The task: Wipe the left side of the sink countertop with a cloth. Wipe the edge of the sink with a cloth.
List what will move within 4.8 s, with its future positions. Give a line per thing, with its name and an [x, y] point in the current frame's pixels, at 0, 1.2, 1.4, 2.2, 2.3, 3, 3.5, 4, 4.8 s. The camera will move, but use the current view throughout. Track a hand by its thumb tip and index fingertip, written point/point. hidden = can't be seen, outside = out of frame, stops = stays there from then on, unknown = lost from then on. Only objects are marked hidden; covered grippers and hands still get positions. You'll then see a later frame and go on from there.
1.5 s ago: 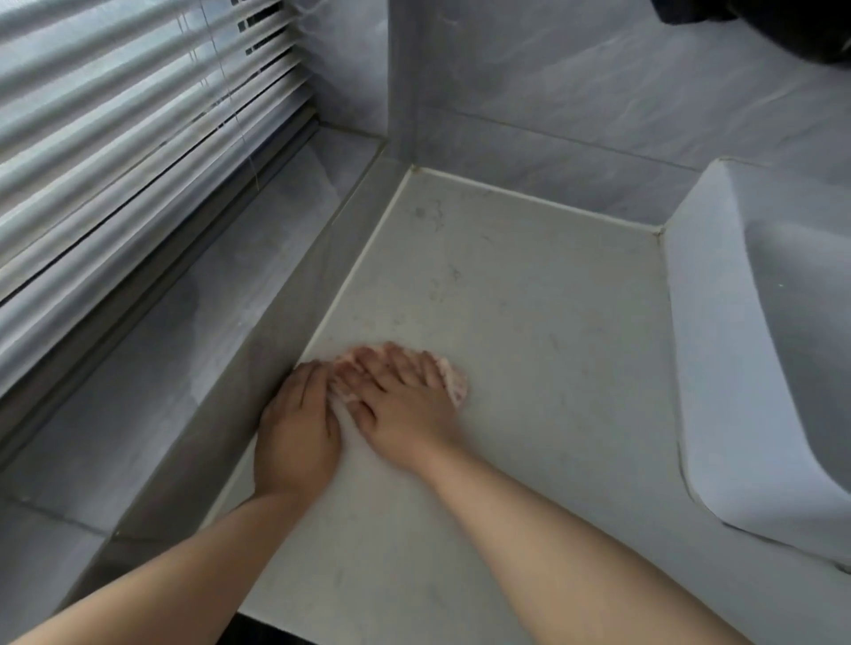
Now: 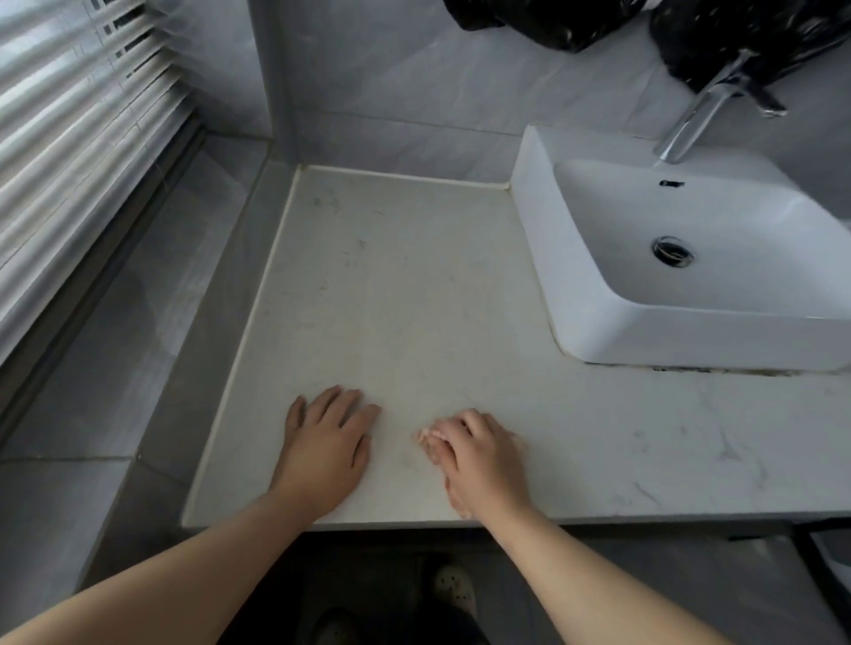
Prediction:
pink dotted cloth: [459, 446] [667, 218] [692, 193] [693, 169] [697, 164] [645, 189] [639, 177] [576, 147] [577, 144]
left hand: [366, 440]/[370, 427] [651, 162]/[656, 167] [663, 150]/[656, 157] [676, 98]/[670, 122] [685, 107]/[677, 119] [643, 184]/[642, 169] [634, 151]/[627, 143] [556, 172]/[532, 164] [547, 189]/[533, 174]
right hand: [431, 434]/[436, 439] [672, 211]/[667, 197] [700, 172]/[705, 171] [703, 136]/[714, 147] [709, 127]/[709, 133] [654, 162]/[652, 160] [638, 159]/[643, 153] [586, 141]/[578, 139] [561, 144]/[548, 135]

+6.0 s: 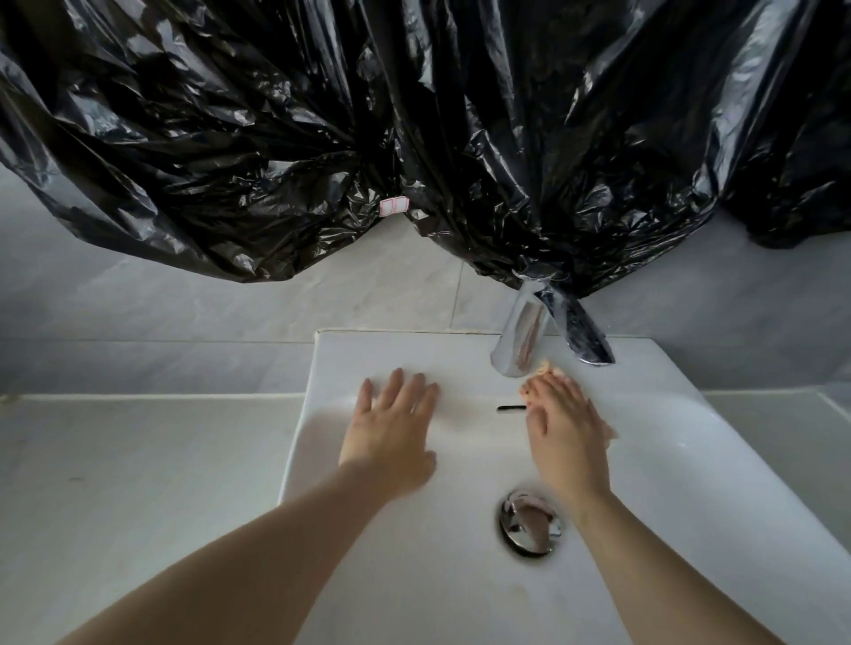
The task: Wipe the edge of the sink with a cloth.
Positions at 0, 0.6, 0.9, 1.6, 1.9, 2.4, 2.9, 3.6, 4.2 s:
pink dotted cloth: [558, 388] [633, 361] [597, 349] [676, 351] [660, 344] [694, 370] [743, 444] [708, 395] [713, 394]
left hand: [441, 432]/[441, 363] [531, 431]/[498, 356] [526, 433]/[501, 356] [612, 426]/[587, 359] [605, 430]/[584, 361] [629, 415]/[600, 367] [678, 381]/[662, 360] [681, 383]/[661, 351] [682, 383]/[664, 352]
right hand: [536, 401]/[531, 376] [577, 362]/[561, 337] [561, 352]/[546, 328] [663, 369]/[638, 358] [641, 359]/[632, 344] [676, 390]/[671, 393] [742, 403]/[698, 393] [709, 361]/[680, 356] [708, 374]/[675, 389]

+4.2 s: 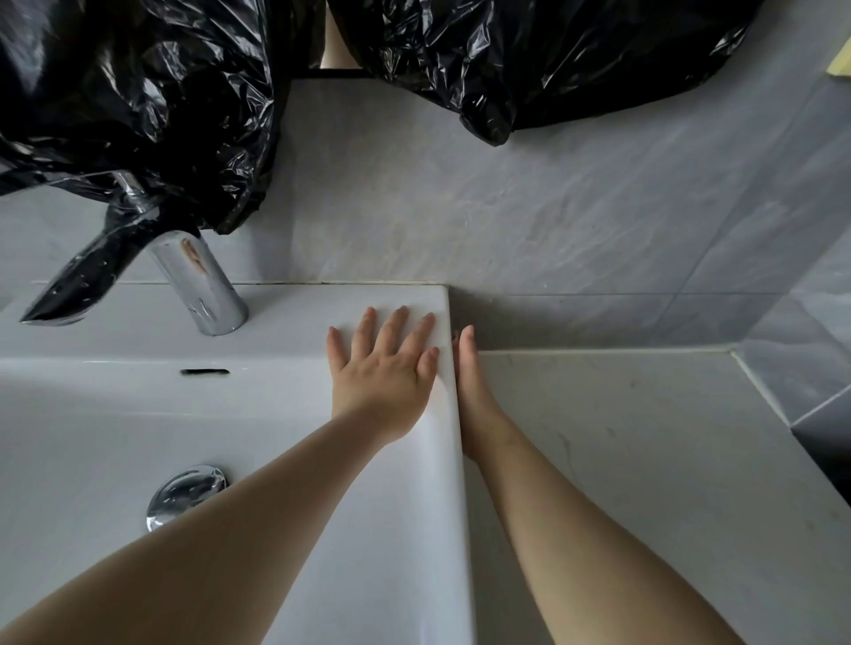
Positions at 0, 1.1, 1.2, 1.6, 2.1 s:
pink dotted cloth: [456, 356] [460, 384] [464, 431] [456, 372] [460, 411]
left hand: [428, 342]/[429, 302] [428, 431]/[422, 364] [423, 444]/[418, 384] [416, 444]/[414, 392] [419, 446]/[415, 393]
right hand: [460, 331]/[398, 350] [464, 357]/[412, 352] [469, 412]/[410, 398] [463, 367]/[396, 376] [460, 399]/[397, 408]

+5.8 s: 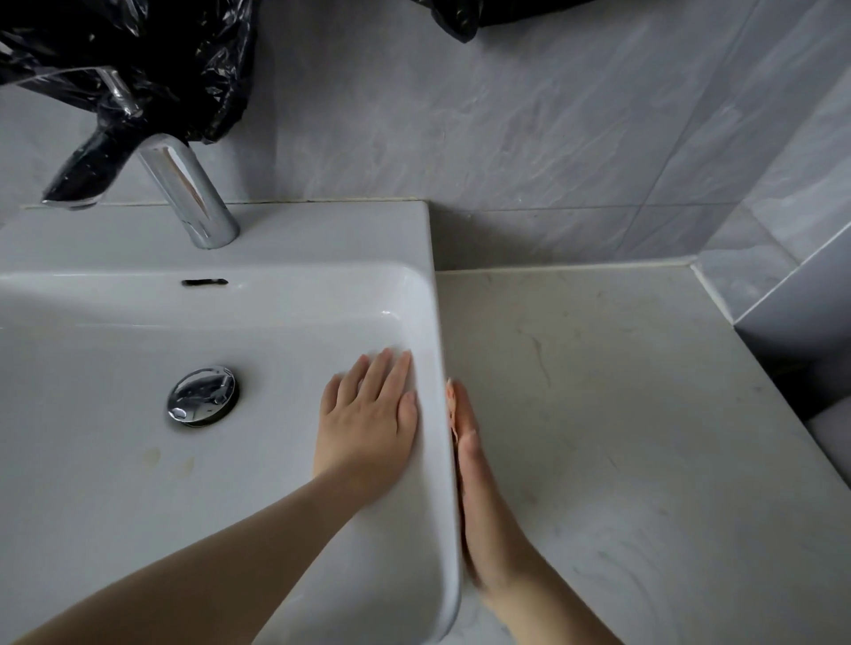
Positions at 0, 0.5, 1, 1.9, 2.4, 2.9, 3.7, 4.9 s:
pink dotted cloth: hidden [454, 432] [452, 418] [432, 308] [434, 384] [456, 506] [448, 596] outside
left hand: [405, 394]/[403, 339] [408, 393]/[404, 341] [405, 387]/[401, 345] [409, 416]/[406, 366] [399, 484]/[403, 413] [402, 502]/[406, 427] [400, 538]/[415, 484] [313, 631]/[355, 616]

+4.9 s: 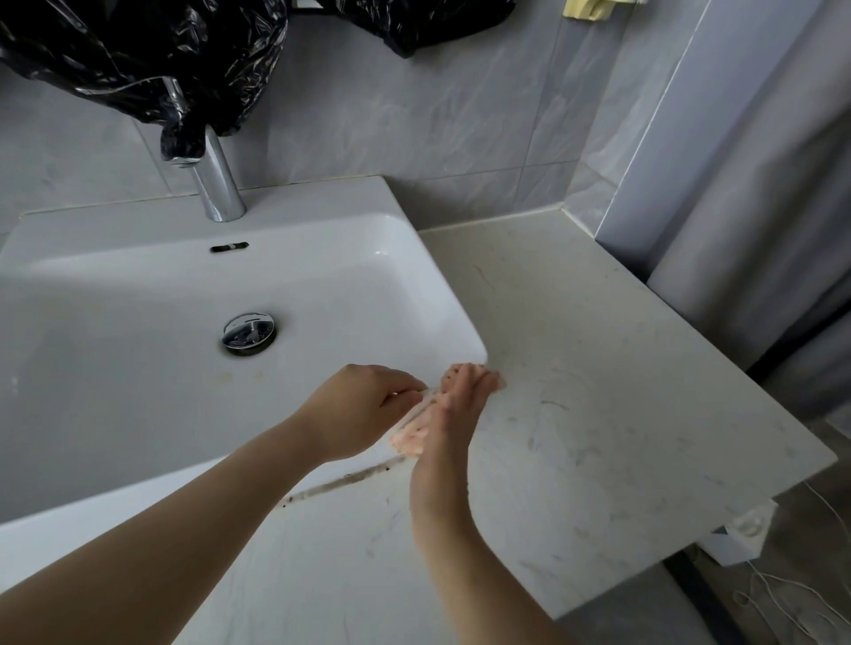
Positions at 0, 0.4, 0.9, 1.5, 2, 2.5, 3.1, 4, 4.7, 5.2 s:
pink dotted cloth: [423, 422] [435, 422] [416, 438] [432, 439] [420, 430] [405, 415] [422, 428] [399, 435] [439, 385] [442, 395]
left hand: [417, 383]/[432, 384] [410, 385]/[427, 386] [389, 395]/[411, 392] [394, 392]/[409, 403] [389, 397]/[400, 406] [357, 404]/[391, 395] [353, 406]/[376, 407] [353, 407]/[376, 409] [296, 430]/[313, 425] [260, 443]/[266, 439]
right hand: [446, 386]/[461, 345] [456, 382]/[475, 347] [464, 373]/[455, 362] [488, 369]/[426, 383] [481, 371]/[439, 362] [420, 365]/[451, 346] [441, 359]/[483, 364] [438, 369]/[467, 377] [417, 404]/[407, 374] [391, 397]/[385, 405]

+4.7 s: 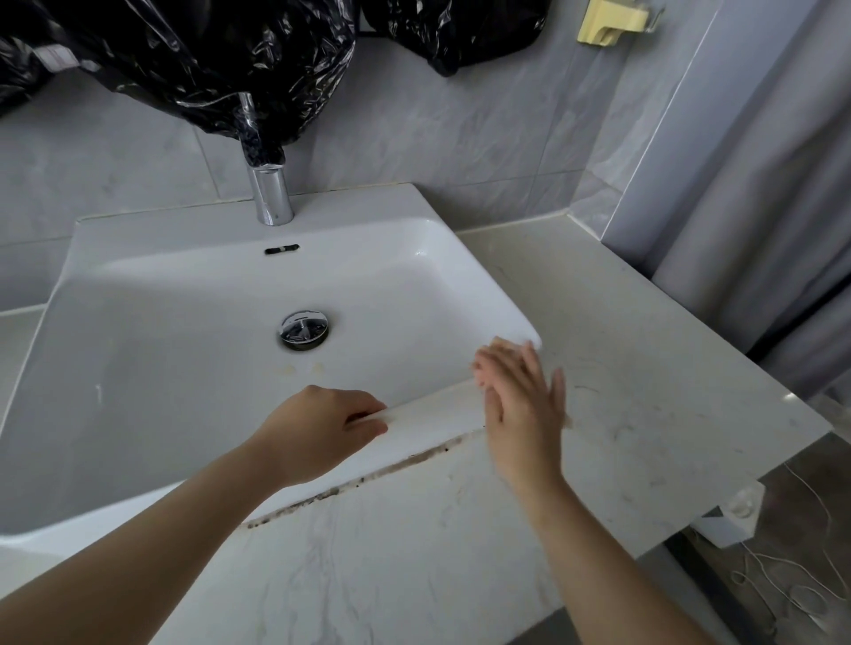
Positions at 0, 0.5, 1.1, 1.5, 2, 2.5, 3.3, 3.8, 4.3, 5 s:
pink dotted cloth: [505, 366] [510, 374] [461, 400] [410, 440] [378, 459] [368, 455] [451, 399] [395, 403] [448, 414] [322, 487]
left hand: [385, 407]/[395, 405] [354, 420]/[352, 419] [353, 418]/[354, 415] [358, 419]/[352, 421] [352, 431]/[351, 427] [349, 429]/[347, 432] [306, 439]/[325, 425] [275, 448]/[283, 443] [275, 444]/[275, 446] [271, 448]/[271, 447]
right hand: [488, 383]/[473, 358] [465, 377]/[456, 386] [425, 380]/[476, 370] [453, 376]/[470, 394] [433, 387]/[428, 391] [405, 391]/[440, 384] [416, 388]/[412, 374] [373, 415]/[360, 415] [428, 386]/[479, 381] [387, 413]/[390, 418]

